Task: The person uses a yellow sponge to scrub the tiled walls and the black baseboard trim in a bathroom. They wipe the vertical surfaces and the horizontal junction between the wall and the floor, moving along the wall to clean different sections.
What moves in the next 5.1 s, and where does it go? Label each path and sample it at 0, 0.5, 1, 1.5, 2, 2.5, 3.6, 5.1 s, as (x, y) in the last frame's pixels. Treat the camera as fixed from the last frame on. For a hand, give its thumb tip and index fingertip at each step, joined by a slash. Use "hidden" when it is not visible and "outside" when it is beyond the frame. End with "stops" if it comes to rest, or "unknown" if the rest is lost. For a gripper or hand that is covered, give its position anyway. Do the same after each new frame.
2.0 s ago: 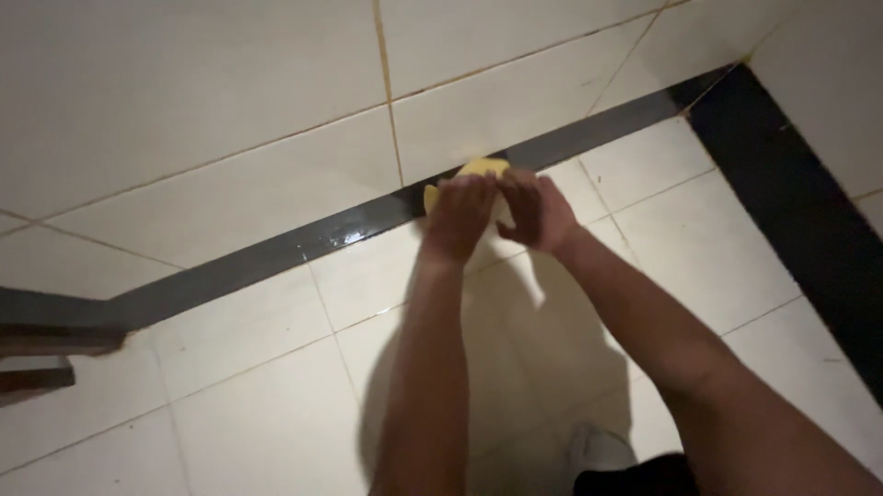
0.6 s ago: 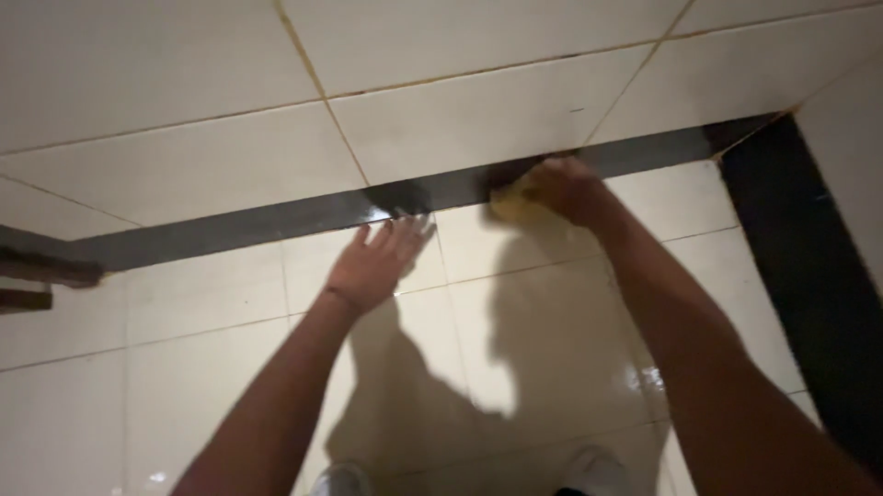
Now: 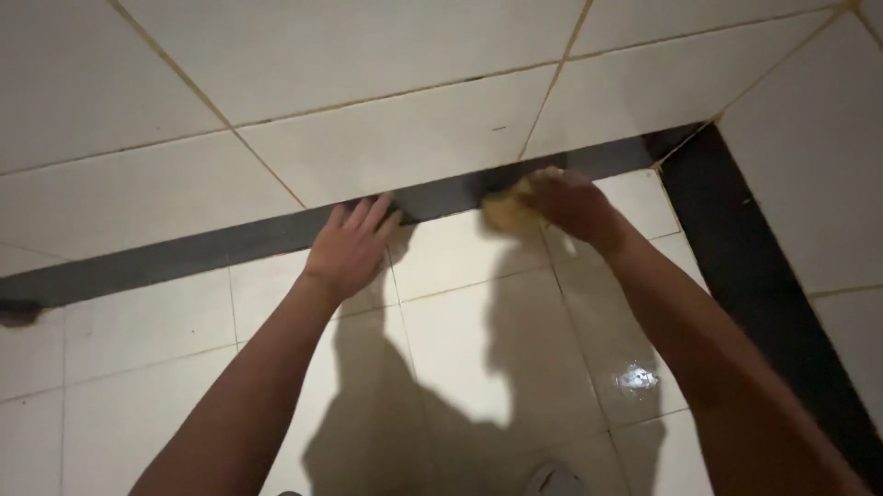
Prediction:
yellow sponge: (513, 208) (483, 204) (461, 198) (417, 206) (407, 205) (529, 211) (380, 186) (368, 92)
left hand: (378, 253)/(392, 212) (369, 244)/(384, 202) (369, 245)/(380, 203) (355, 227)/(364, 187) (374, 238)/(375, 189) (411, 252)/(422, 220) (359, 247)/(352, 191) (343, 133)/(330, 97)
right hand: (537, 194)/(525, 186) (502, 204)/(485, 195) (486, 200)/(466, 190) (447, 204)/(420, 194) (436, 219)/(405, 195) (553, 208)/(538, 191) (411, 205)/(389, 178) (395, 107)/(386, 76)

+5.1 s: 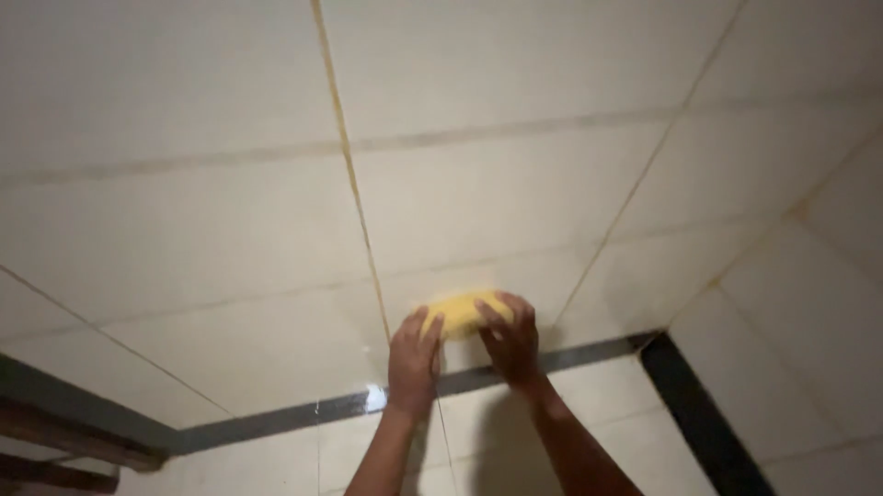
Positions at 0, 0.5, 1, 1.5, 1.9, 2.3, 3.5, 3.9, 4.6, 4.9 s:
yellow sponge: (464, 313) (455, 281) (432, 132) (439, 139) outside (480, 148) (487, 174) (457, 111) (442, 245) (466, 183)
left hand: (440, 340)/(439, 317) (426, 303)/(430, 281) (396, 151)/(402, 108) (404, 169)/(410, 131) (411, 15)/outside (448, 178)/(465, 134) (447, 200)/(456, 168) (420, 138)/(426, 93) (403, 275)/(407, 236) (422, 208)/(445, 164)
right hand: (479, 322)/(480, 303) (477, 292)/(470, 270) (467, 155)/(455, 109) (460, 155)/(441, 121) (507, 30)/outside (506, 171)/(487, 134) (503, 194)/(483, 167) (481, 136)/(457, 91) (464, 262)/(440, 240) (497, 189)/(465, 164)

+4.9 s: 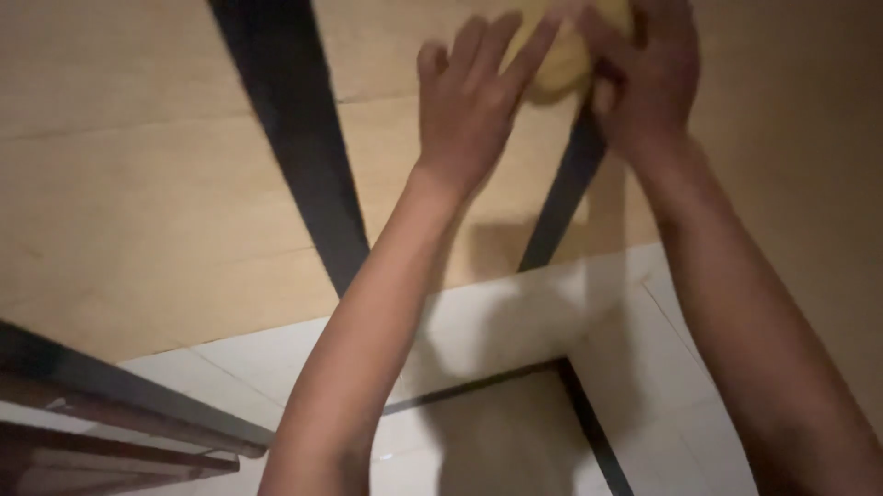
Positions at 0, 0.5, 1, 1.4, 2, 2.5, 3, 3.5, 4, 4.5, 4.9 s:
yellow sponge: (566, 48) (562, 108) (575, 100) (543, 129) (489, 2) (467, 206) (538, 21) (512, 173) (541, 130) (605, 45) (586, 110)
left hand: (513, 84)/(552, 21) (533, 150)/(562, 99) (529, 128)/(558, 81) (502, 153)/(531, 111) (438, 58)/outside (438, 228)/(448, 201) (489, 74)/(507, 14) (494, 198)/(502, 168) (497, 152)/(525, 116) (575, 77)/(601, 20) (568, 145)/(584, 100)
right hand: (591, 59)/(566, 25) (596, 131)/(582, 97) (584, 124)/(577, 90) (553, 155)/(541, 121) (518, 43)/outside (492, 215)/(463, 199) (570, 65)/outside (544, 187)/(517, 162) (563, 158)/(548, 123) (626, 57)/(625, 5) (608, 136)/(599, 95)

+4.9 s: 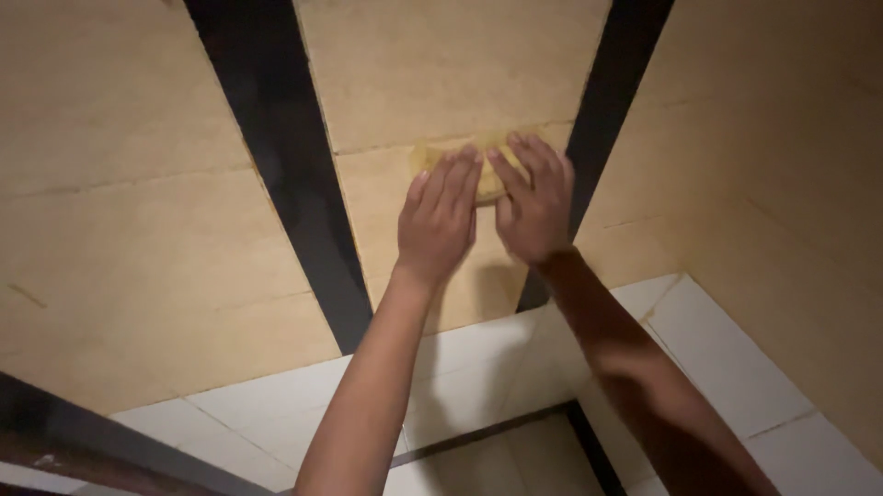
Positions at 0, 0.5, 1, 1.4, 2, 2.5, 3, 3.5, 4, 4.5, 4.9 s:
yellow sponge: (481, 165) (493, 199) (498, 225) (490, 260) (476, 188) (468, 280) (484, 259) (541, 246) (597, 256) (595, 283) (504, 326)
left hand: (467, 196)/(474, 157) (479, 218)/(486, 187) (483, 246)/(490, 216) (476, 280)/(482, 252) (458, 215)/(467, 171) (458, 301)/(460, 271) (468, 289)/(475, 251) (522, 271)/(533, 239) (581, 276)/(587, 261) (574, 293)/(587, 265) (486, 347)/(496, 312)
right hand: (510, 189)/(492, 153) (519, 218)/(502, 182) (520, 243)/(503, 213) (511, 271)/(496, 251) (502, 211)/(477, 166) (489, 290)/(469, 263) (513, 271)/(488, 237) (556, 252)/(536, 233) (610, 254)/(599, 243) (604, 278)/(600, 267) (522, 322)/(504, 308)

